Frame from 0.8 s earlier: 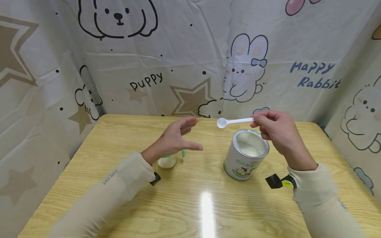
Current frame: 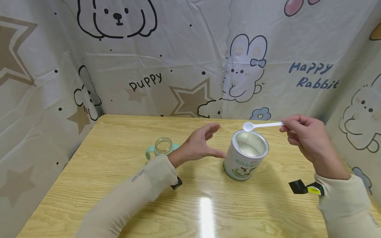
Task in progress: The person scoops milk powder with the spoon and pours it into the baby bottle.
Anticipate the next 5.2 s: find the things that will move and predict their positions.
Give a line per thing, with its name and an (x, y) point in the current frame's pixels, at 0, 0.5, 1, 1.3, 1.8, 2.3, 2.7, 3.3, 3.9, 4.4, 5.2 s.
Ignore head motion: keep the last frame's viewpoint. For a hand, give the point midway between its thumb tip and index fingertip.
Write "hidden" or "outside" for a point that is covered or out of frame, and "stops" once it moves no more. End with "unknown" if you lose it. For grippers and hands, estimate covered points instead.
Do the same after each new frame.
white plastic measuring spoon: (263, 125) (266, 133) (263, 140) (257, 142) (247, 141) (245, 143) (251, 141) (261, 138) (259, 136) (260, 128) (245, 118)
left hand: (221, 138) (233, 145) (240, 146) (242, 146) (243, 146) (243, 146) (242, 146) (242, 146) (240, 145) (226, 143) (203, 131)
right hand: (279, 122) (281, 128) (275, 134) (265, 135) (251, 135) (244, 138) (260, 133) (275, 133) (274, 131) (275, 122) (259, 113)

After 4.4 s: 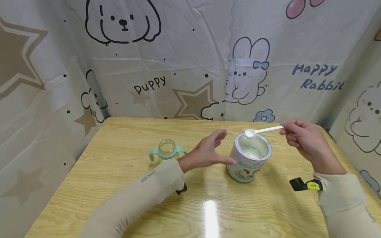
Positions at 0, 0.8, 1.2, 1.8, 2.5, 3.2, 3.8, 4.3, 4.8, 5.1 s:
white plastic measuring spoon: (263, 130) (248, 120) (233, 118) (208, 119) (184, 128) (178, 141) (178, 143) (181, 135) (202, 124) (217, 123)
left hand: (229, 145) (206, 132) (191, 129) (172, 131) (169, 146) (172, 150) (172, 150) (172, 147) (182, 134) (192, 133)
right hand: (278, 124) (262, 114) (247, 112) (223, 113) (198, 122) (191, 137) (192, 141) (196, 132) (216, 119) (232, 116)

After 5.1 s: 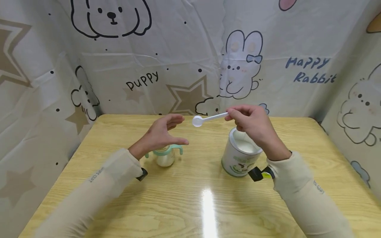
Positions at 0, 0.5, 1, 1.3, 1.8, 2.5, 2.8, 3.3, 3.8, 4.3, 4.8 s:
white plastic measuring spoon: (210, 118) (235, 117) (255, 123) (261, 133) (254, 139) (248, 146) (247, 143) (253, 136) (257, 137) (256, 137) (256, 133)
left hand: (185, 129) (201, 131) (217, 136) (224, 139) (236, 142) (240, 143) (240, 143) (239, 144) (240, 143) (239, 143) (229, 140)
right hand: (225, 112) (250, 112) (269, 118) (274, 126) (262, 133) (247, 140) (248, 136) (263, 126) (268, 128) (267, 129) (268, 125)

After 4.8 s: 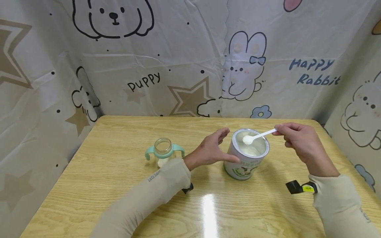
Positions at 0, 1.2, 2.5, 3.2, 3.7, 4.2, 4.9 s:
white plastic measuring spoon: (260, 136) (246, 120) (214, 119) (193, 120) (181, 125) (175, 131) (171, 138)
left hand: (232, 143) (194, 131) (166, 132) (159, 139) (163, 143) (169, 146) (169, 148)
right hand: (272, 128) (258, 113) (226, 109) (206, 111) (194, 115) (187, 121) (182, 128)

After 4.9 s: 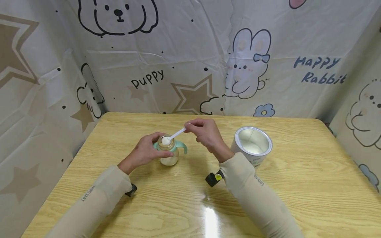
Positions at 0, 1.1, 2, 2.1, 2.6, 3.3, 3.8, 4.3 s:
white plastic measuring spoon: (174, 136) (176, 136) (188, 128) (190, 127) (200, 126) (211, 124) (227, 124) (242, 125)
right hand: (185, 125) (188, 130) (200, 121) (203, 120) (213, 118) (225, 116) (241, 115) (255, 117)

